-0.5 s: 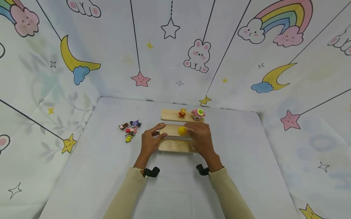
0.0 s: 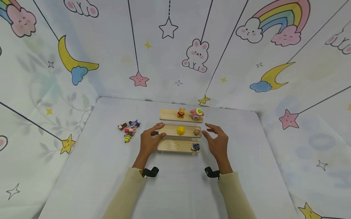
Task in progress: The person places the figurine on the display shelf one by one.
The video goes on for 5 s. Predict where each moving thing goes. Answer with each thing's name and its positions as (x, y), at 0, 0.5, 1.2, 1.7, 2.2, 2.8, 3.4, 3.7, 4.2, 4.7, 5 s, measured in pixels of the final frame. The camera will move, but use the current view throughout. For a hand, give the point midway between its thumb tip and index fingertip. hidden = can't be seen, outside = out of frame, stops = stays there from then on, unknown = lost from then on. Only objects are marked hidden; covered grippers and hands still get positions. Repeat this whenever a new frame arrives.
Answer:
purple figurine: (134, 123) (134, 123) (134, 123) (134, 123) (135, 123) (139, 118) (149, 110) (158, 110) (166, 112) stops
left hand: (166, 129) (166, 129) (149, 125) (138, 122) (138, 123) (141, 118) (150, 110) (159, 109) (167, 111) stops
right hand: (205, 127) (200, 132) stops

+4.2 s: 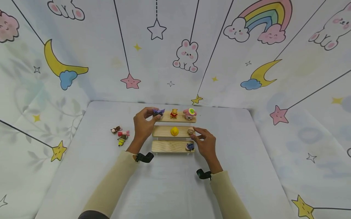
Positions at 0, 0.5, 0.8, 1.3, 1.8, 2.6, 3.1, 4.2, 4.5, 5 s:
brown figurine: (115, 130) (115, 130) (115, 130) (115, 130) (115, 129) (116, 129) (111, 131) (133, 124) (144, 127) (156, 129)
left hand: (159, 112) (162, 114) (161, 114) (149, 115) (125, 119) (116, 127) (114, 130) (137, 123) (149, 127) (161, 129)

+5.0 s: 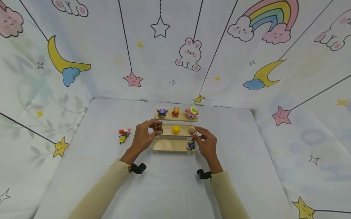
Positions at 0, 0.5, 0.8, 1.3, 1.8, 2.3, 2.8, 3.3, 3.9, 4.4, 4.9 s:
yellow-green and brown figurine: hidden hidden hidden hidden (123, 139) (121, 138) (124, 134) (128, 136) (133, 134) (139, 134) (150, 136)
left hand: (163, 128) (165, 128) (161, 128) (142, 131) (126, 138) (125, 138) (125, 135) (129, 136) (136, 134) (143, 133) (154, 135)

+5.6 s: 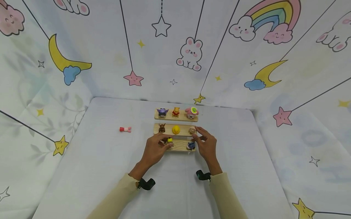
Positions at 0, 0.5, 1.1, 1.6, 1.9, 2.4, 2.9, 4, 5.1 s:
yellow-green and brown figurine: (169, 142) (177, 143) stops
left hand: (174, 141) (181, 143) (181, 142) (179, 141) (179, 141) (179, 142) (179, 143) (148, 136) (127, 128)

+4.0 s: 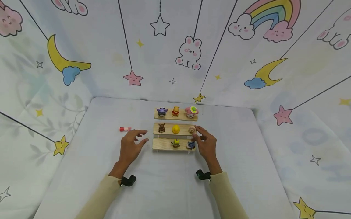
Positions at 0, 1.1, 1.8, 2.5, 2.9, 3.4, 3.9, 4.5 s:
small pink and red figurine: (125, 129) (125, 128) (120, 128) (133, 129) (144, 133) (156, 140) (160, 142) (161, 142)
left hand: (148, 136) (127, 128) (122, 126) (134, 128) (146, 132) (159, 138) (164, 141) (164, 141)

